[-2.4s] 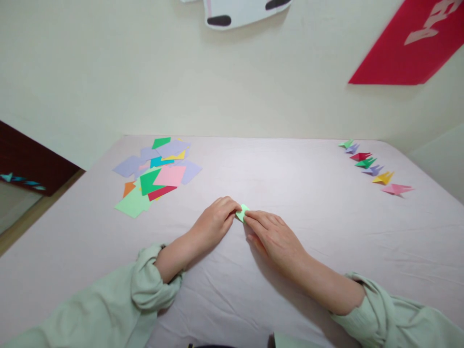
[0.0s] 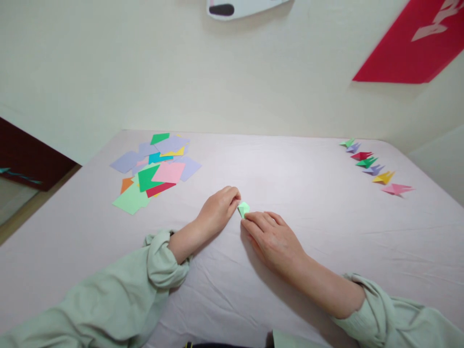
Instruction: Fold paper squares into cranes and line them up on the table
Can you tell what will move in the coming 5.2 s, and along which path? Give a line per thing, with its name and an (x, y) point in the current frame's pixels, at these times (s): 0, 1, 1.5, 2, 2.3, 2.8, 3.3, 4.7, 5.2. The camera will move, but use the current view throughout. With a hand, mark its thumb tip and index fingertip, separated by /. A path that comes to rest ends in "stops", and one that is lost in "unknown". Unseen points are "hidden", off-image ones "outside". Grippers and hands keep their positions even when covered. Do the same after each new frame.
light green folded origami paper: (244, 210) (245, 206) (245, 208) (245, 209) (245, 210) (245, 210) (245, 210) (246, 209) (246, 198)
left hand: (237, 201)/(239, 204) (235, 219)/(246, 213) (230, 212)/(243, 211) (229, 213)/(244, 211) (230, 218)/(244, 213) (228, 226)/(246, 215) (228, 220)/(241, 205) (244, 229)/(252, 220) (246, 207)/(246, 196)
right hand: (250, 231)/(243, 227) (250, 229)/(244, 221) (250, 224)/(244, 219) (253, 225)/(245, 223) (255, 229)/(246, 226) (254, 229)/(245, 225) (254, 229)/(246, 227) (251, 204)/(244, 204) (256, 196)/(250, 195)

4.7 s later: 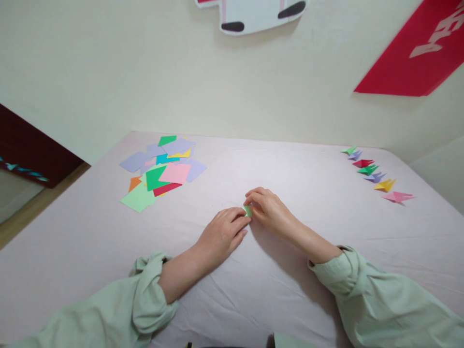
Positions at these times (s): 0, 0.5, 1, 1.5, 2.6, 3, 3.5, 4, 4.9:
light green folded origami paper: (247, 211) (248, 200) (249, 190) (250, 191) (251, 194) (250, 191) (253, 192) (254, 196) (251, 193)
left hand: (245, 231)/(253, 223) (247, 209)/(248, 198) (250, 196)/(250, 190) (251, 186)/(249, 186) (253, 188)/(248, 194) (251, 188)/(246, 193) (251, 192)/(246, 195) (251, 194)/(249, 199) (250, 190)/(247, 199)
right hand: (252, 206)/(246, 206) (258, 199)/(252, 197) (254, 188)/(254, 189) (251, 186)/(255, 186) (258, 191)/(253, 193) (254, 188)/(253, 188) (255, 189)/(254, 196) (253, 189)/(256, 195) (251, 193)/(257, 198)

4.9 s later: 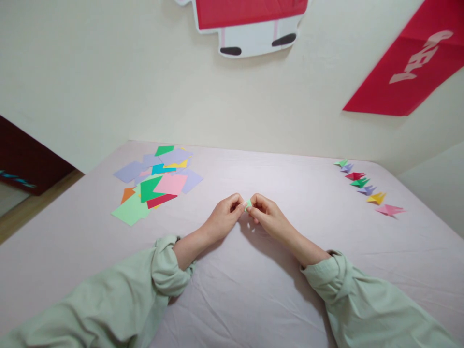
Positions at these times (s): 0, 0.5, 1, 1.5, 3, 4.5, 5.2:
left hand: (247, 204)/(243, 213) (248, 208)/(244, 214) (249, 207)/(243, 215) (251, 206)/(242, 215) (243, 200)/(241, 205) (240, 206)/(242, 203) (244, 209)/(246, 205)
right hand: (247, 208)/(253, 212) (251, 202)/(254, 212) (251, 200)/(256, 212) (251, 199)/(256, 211) (248, 211)/(246, 203) (250, 209)/(248, 205) (252, 205)/(250, 201)

